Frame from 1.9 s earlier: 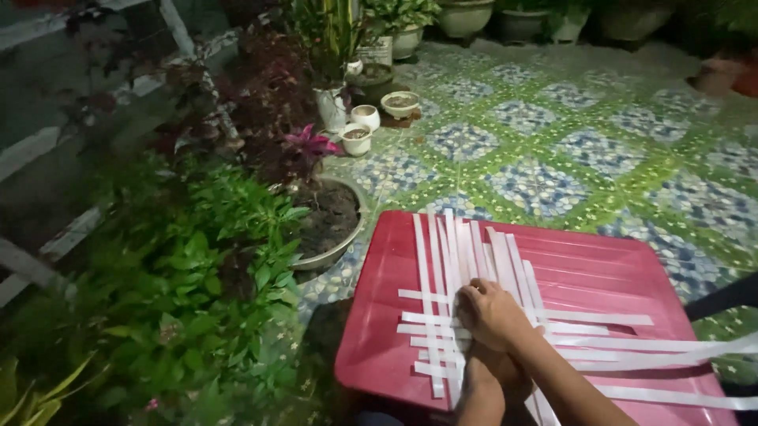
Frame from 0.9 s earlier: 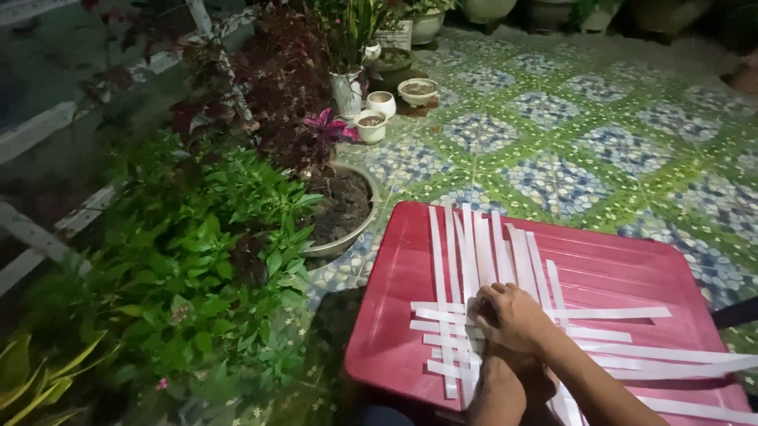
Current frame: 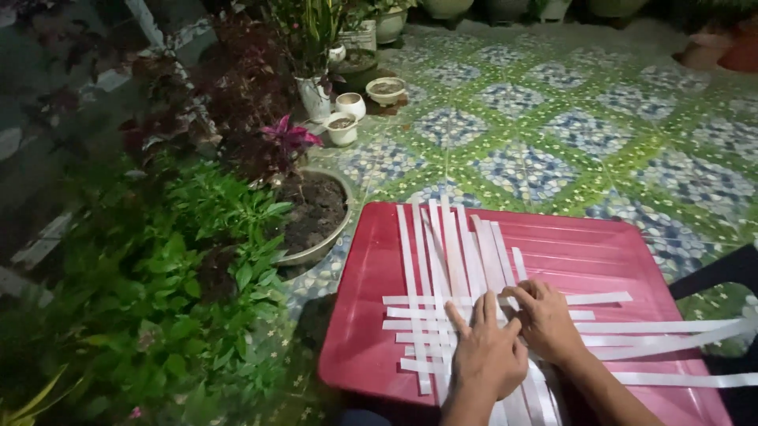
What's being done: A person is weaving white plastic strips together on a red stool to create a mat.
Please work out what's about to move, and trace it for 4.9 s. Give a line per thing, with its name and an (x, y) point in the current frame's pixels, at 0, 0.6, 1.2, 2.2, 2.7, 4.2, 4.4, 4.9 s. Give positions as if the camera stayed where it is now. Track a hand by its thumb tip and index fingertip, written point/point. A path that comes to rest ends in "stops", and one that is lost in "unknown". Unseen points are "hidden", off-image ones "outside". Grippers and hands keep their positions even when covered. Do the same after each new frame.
left hand: (518, 339)/(517, 331) (518, 334)/(497, 289) (498, 276)/(464, 239) (445, 318)/(431, 295) (444, 319)/(428, 295) (446, 320)/(432, 295) stops
right hand: (508, 307)/(503, 294) (522, 318)/(505, 301) (512, 307)/(502, 300) (489, 322)/(503, 310) (494, 322)/(501, 308) (495, 323)/(502, 306) (475, 320)/(472, 290) (472, 321)/(470, 303)

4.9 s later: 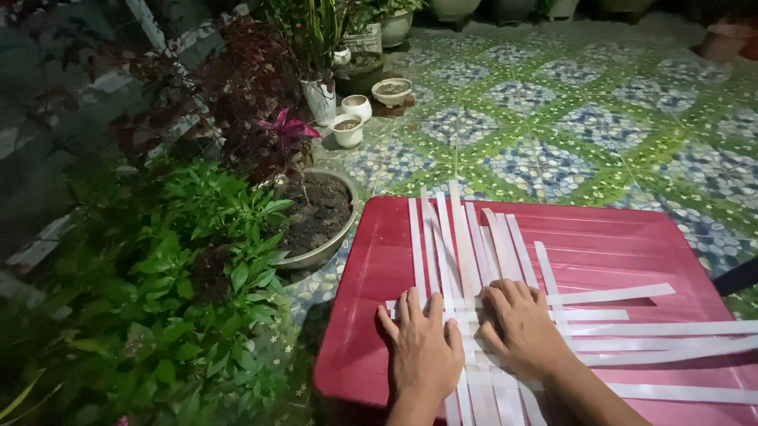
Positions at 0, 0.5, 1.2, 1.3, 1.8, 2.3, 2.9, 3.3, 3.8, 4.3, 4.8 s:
left hand: (451, 321)/(439, 299) (448, 320)/(438, 296) (445, 332)/(441, 305) (456, 320)/(437, 300) (487, 324)/(473, 295) (479, 337)/(476, 301) (481, 328)/(477, 302) (478, 338)/(476, 318) (482, 337)/(475, 322) (481, 338)/(477, 318) (480, 335)/(478, 302)
right hand: (485, 322)/(482, 302) (487, 322)/(482, 306) (491, 319)/(481, 307) (489, 317)/(480, 305) (486, 330)/(478, 309) (483, 328)/(480, 305) (514, 413)/(482, 306) (514, 405)/(478, 298) (521, 397)/(480, 299) (518, 397)/(482, 286) (517, 402)/(477, 287)

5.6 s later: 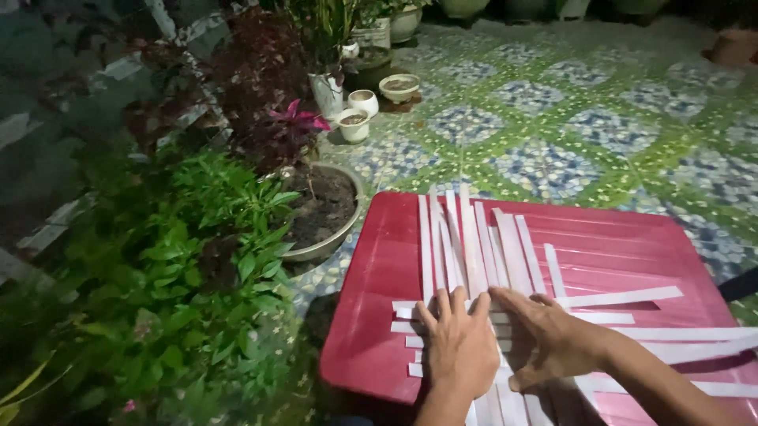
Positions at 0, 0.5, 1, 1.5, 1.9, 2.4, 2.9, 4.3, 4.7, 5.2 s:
left hand: (485, 326)/(485, 298) (486, 325)/(488, 299) (483, 322)/(484, 296) (482, 323)/(481, 297) (483, 323)/(482, 295) (480, 323)/(477, 295) (479, 322)/(478, 296) (472, 317)/(474, 293) stops
right hand: (512, 388)/(492, 287) (511, 386)/(501, 285) (509, 383)/(499, 284) (521, 378)/(502, 290) (536, 374)/(522, 286) (528, 385)/(507, 296) (544, 378)/(520, 294) (577, 379)/(552, 294) (563, 379)/(533, 295) (561, 381)/(536, 285)

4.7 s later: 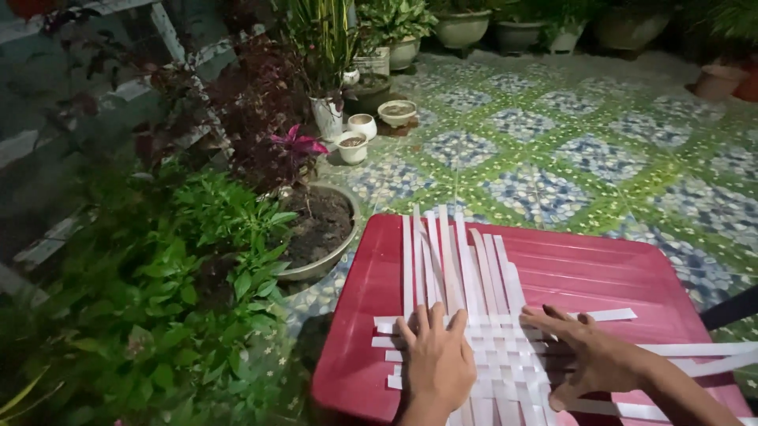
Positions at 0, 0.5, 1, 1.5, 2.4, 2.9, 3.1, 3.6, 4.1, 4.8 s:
left hand: (461, 340)/(462, 317) (460, 339)/(462, 314) (463, 335)/(463, 311) (457, 339)/(461, 313) (451, 340)/(460, 316) (452, 339)/(460, 317) (450, 341)/(460, 317) (454, 341)/(462, 320) (520, 298)/(511, 253) (534, 341)/(524, 304)
right hand: (550, 403)/(521, 318) (549, 405)/(524, 308) (554, 404)/(526, 305) (550, 401)/(525, 314) (555, 398)/(527, 318) (554, 399)/(530, 316) (556, 397)/(526, 319) (555, 409)/(523, 321) (557, 410)/(525, 314) (550, 418)/(528, 315)

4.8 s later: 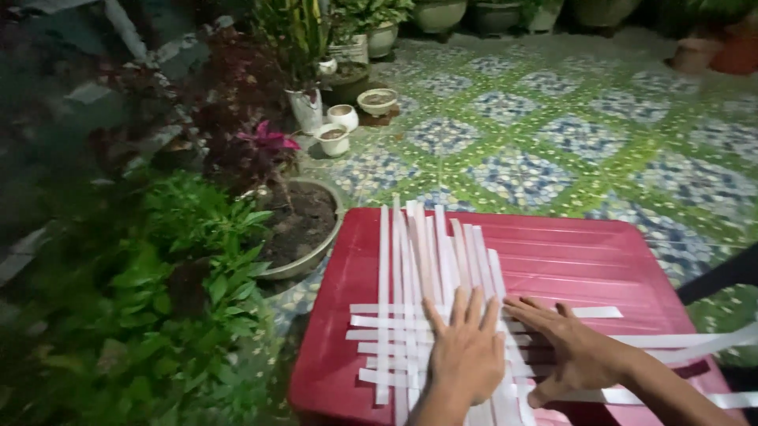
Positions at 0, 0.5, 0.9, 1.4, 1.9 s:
left hand: (507, 331)/(498, 294) (512, 337)/(500, 296) (529, 353)/(504, 299) (520, 347)/(510, 307) (524, 350)/(510, 307)
right hand: (527, 406)/(504, 304) (523, 405)/(505, 296) (522, 407)/(507, 297) (540, 394)/(537, 313) outside

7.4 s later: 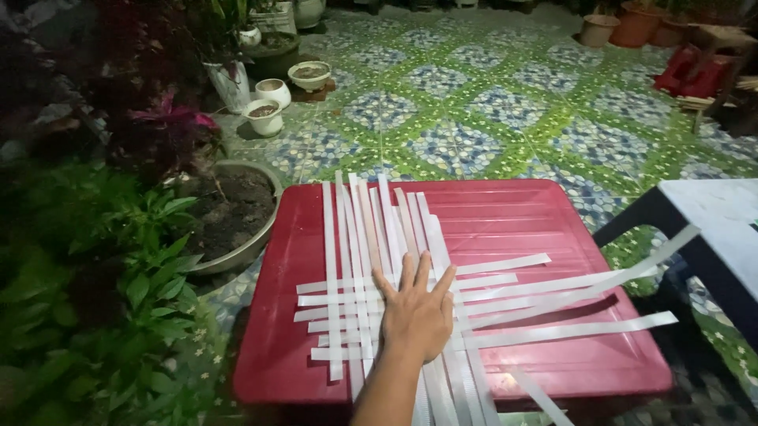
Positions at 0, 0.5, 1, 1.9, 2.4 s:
left hand: (453, 294)/(456, 263) (443, 284)/(445, 289) (469, 361)/(436, 284) (470, 354)/(441, 280) (468, 360)/(417, 270)

